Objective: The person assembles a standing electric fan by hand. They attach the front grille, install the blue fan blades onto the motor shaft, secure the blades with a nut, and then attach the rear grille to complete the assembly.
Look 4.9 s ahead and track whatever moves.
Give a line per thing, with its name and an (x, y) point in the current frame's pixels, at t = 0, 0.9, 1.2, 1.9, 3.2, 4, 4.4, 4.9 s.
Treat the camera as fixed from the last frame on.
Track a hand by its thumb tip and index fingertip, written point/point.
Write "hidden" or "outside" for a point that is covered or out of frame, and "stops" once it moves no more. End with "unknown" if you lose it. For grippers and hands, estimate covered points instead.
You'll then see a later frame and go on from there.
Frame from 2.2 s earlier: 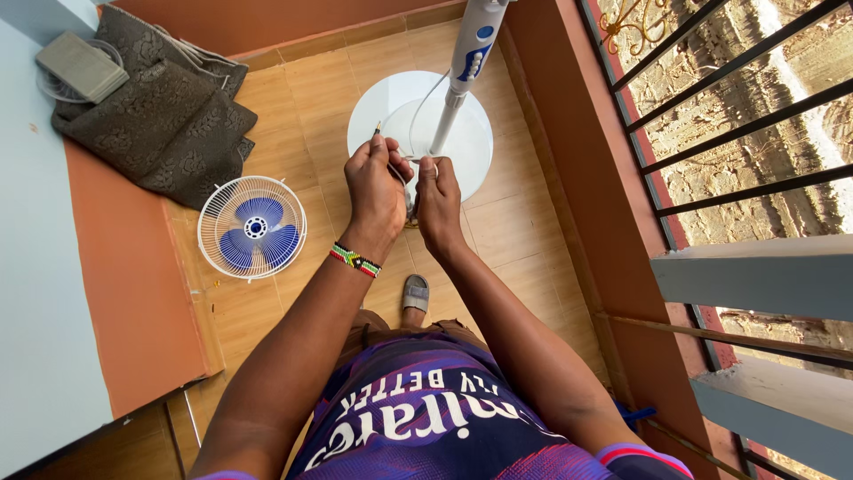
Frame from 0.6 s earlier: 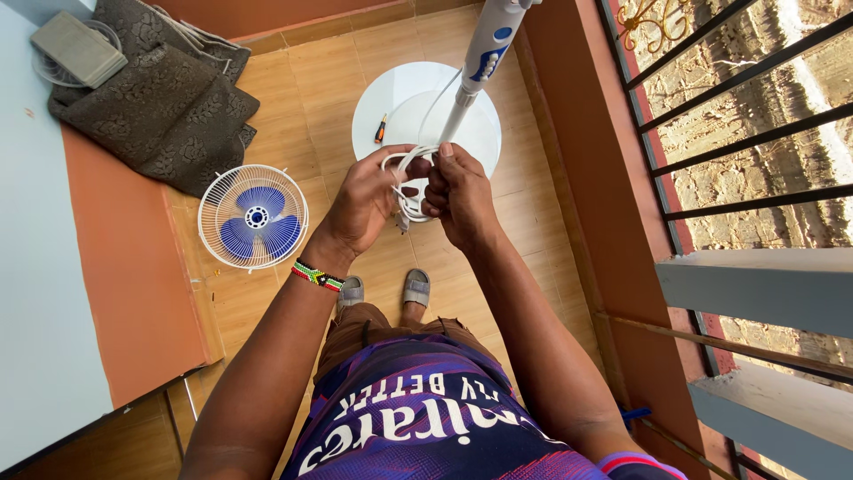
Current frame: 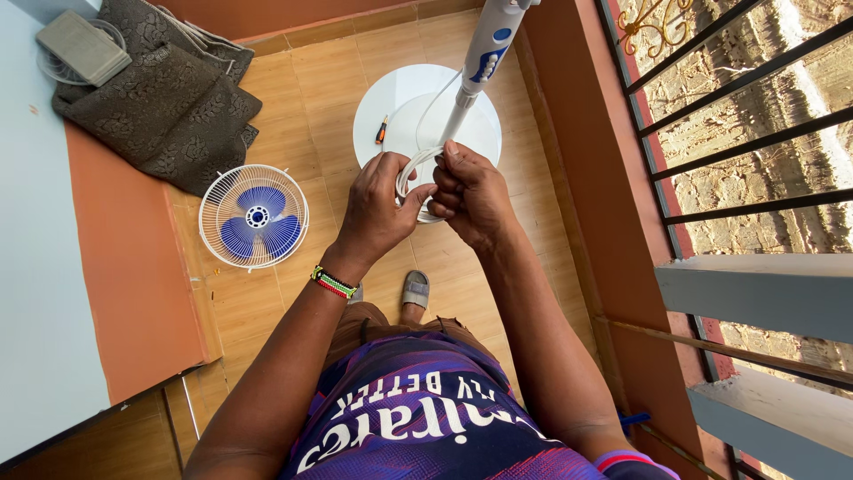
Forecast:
white power cord: (418, 184) (367, 131) (386, 124) (441, 166) (439, 172) (446, 183) (454, 174) (448, 175)
left hand: (433, 189)/(411, 176) (304, 89)/(334, 115) (362, 69)/(375, 90) (410, 129)/(426, 157) (415, 145)/(438, 156) (425, 173)/(437, 170) (439, 166)/(444, 166) (435, 163)/(434, 166)
right hand: (452, 140)/(448, 167) (437, 180)/(439, 176) (447, 175)/(438, 169) (463, 140)/(482, 126) (466, 146)/(455, 168) (458, 177)/(450, 173) (467, 176)/(463, 171) (492, 208)/(491, 210)

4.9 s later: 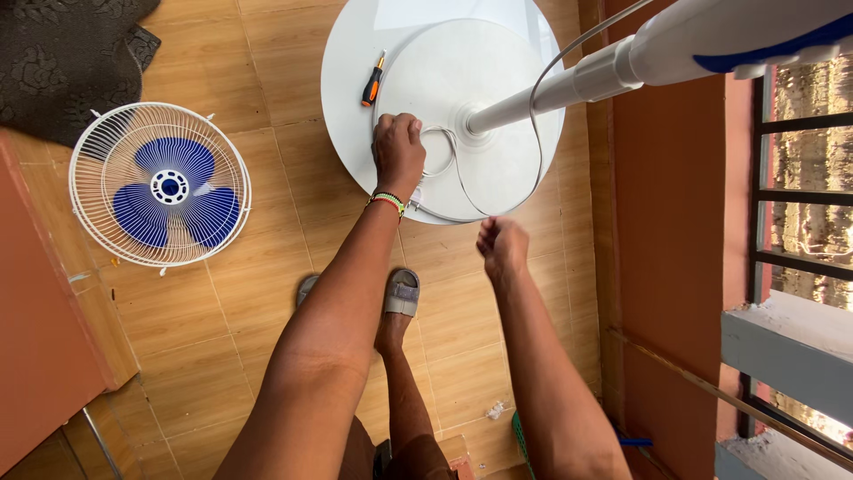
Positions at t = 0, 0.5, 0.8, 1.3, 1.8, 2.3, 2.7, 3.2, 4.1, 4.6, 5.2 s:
white power cord: (435, 152) (426, 282) (426, 282) (426, 282) (426, 282) (426, 282) (426, 282) (426, 282) (453, 168) (348, 301) hidden
black twist tie: hidden hidden hidden hidden hidden hidden hidden hidden (462, 195) (503, 299) hidden
left hand: (417, 121)/(415, 124) outside unknown
right hand: (493, 217)/(490, 220) (96, 395)/(98, 408) unknown

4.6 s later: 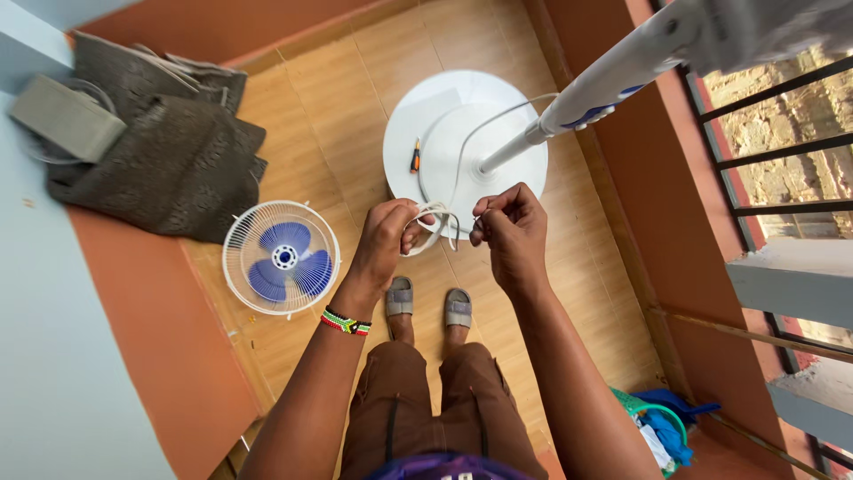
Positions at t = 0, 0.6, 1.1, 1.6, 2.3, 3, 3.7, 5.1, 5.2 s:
white power cord: (432, 224) (375, 200) (445, 260) (465, 264) (461, 270) (462, 280) (474, 288) stops
black twist tie: (476, 219) hidden hidden hidden hidden (489, 253) (475, 247) (511, 275) (509, 273)
left hand: (412, 210)/(426, 223) (323, 164)/(349, 194) (446, 225)/(433, 242) (449, 236)/(461, 273) (437, 241)/(472, 286) (461, 294)/(474, 295) (464, 257)/(466, 285) (463, 235)/(473, 268) (463, 234)/(471, 269)
right hand: (488, 212)/(495, 207) (460, 269)/(477, 274) (457, 307)/(485, 290) (488, 270)/(500, 244) (479, 261)/(491, 265) (535, 273)/(522, 243) (495, 263)/(502, 235) (515, 297)/(517, 267) (508, 303)/(513, 272)

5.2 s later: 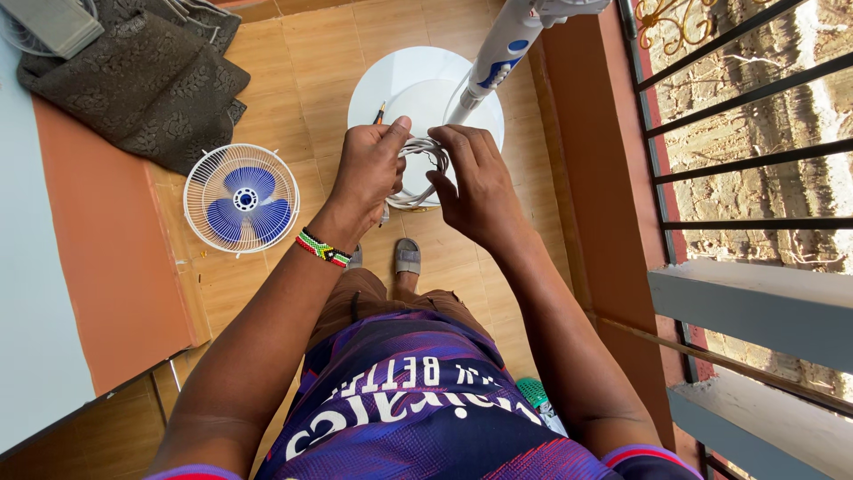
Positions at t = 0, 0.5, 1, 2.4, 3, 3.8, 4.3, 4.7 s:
white power cord: (417, 171) (420, 174) (427, 179) (433, 172) (453, 162) (459, 145) (462, 147) (469, 145)
black twist tie: (437, 149) (438, 148) (446, 151) (438, 145) (456, 148) (462, 162) stops
left hand: (405, 120)/(411, 154) (409, 123)/(406, 159) (436, 139)/(429, 164) (427, 139)/(435, 153) (452, 150)/(466, 158) (454, 152)/(453, 163) (455, 148)/(450, 160) (467, 147)/(457, 161)
right hand: (434, 173)/(433, 133) (447, 154)/(439, 130) (452, 157)/(448, 118) (450, 163)/(442, 146) (475, 156)/(473, 147) (470, 161)/(474, 161) (498, 159)/(493, 157) (484, 164)/(481, 158)

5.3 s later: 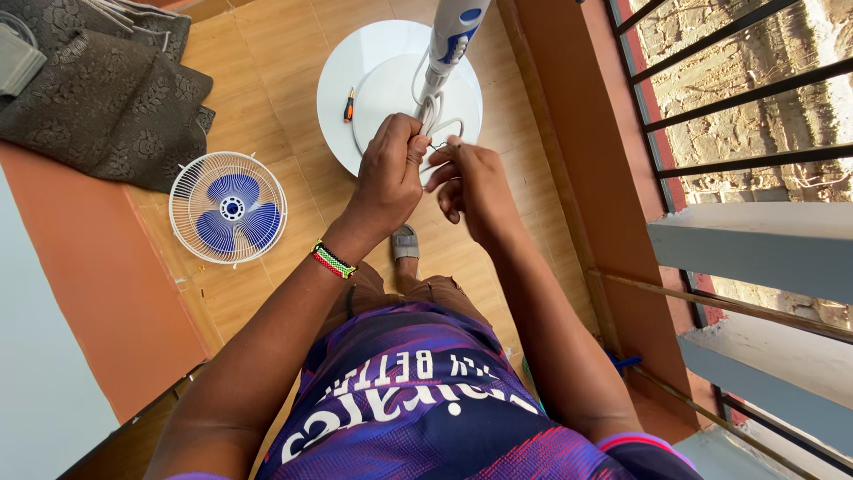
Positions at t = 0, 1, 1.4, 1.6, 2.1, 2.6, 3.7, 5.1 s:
white power cord: (433, 136) (441, 132) (429, 148) (432, 152) (430, 139) (425, 149) (430, 145) (414, 145)
black twist tie: (437, 147) hidden hidden hidden (434, 170) (440, 164) hidden (420, 161)
left hand: (423, 140)/(419, 143) (427, 160)/(432, 154) (427, 151)/(421, 159) (430, 154)/(426, 163) (428, 153)/(421, 154) (423, 158)/(417, 163) (432, 177)/(437, 161) (401, 146)/(391, 132)
right hand: (449, 159)/(447, 159) (446, 164)/(440, 171) (447, 162)/(441, 151) (447, 161)/(441, 154) (447, 142)/(445, 164) (456, 166)/(459, 146) (450, 149)/(433, 141) (428, 147)/(433, 138)

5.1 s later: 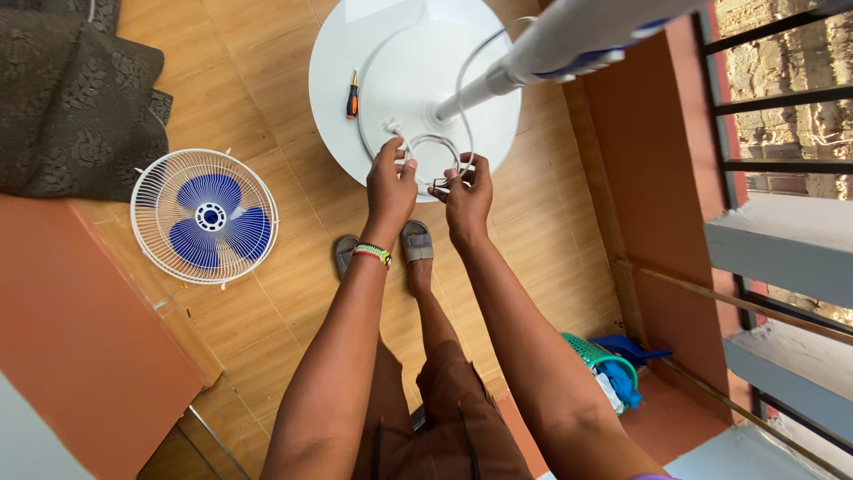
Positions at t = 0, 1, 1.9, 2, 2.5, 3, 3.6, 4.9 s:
white power cord: (432, 163) (471, 102) stops
white fan grille with hub ring: (207, 216) (207, 216) (207, 216) (207, 216) (207, 216) (207, 216) (193, 190) (264, 270)
white fan stand with motor: (566, 47) (566, 47) (530, 11) (529, 2) (565, 32) stops
left hand: (414, 163)/(402, 140) (476, 121)/(471, 76) (708, 52)/outside (711, 55)/outside (446, 188)/(428, 147) (201, 302)/(196, 298) (210, 253)/(216, 255) outside/(117, 458)
right hand: (451, 169)/(459, 157) (580, 112)/(625, 67) (786, 72)/outside (776, 80)/(797, 2) (547, 203)/(558, 185) (225, 281)/(223, 264) (249, 263)/(221, 246) (10, 402)/(66, 353)

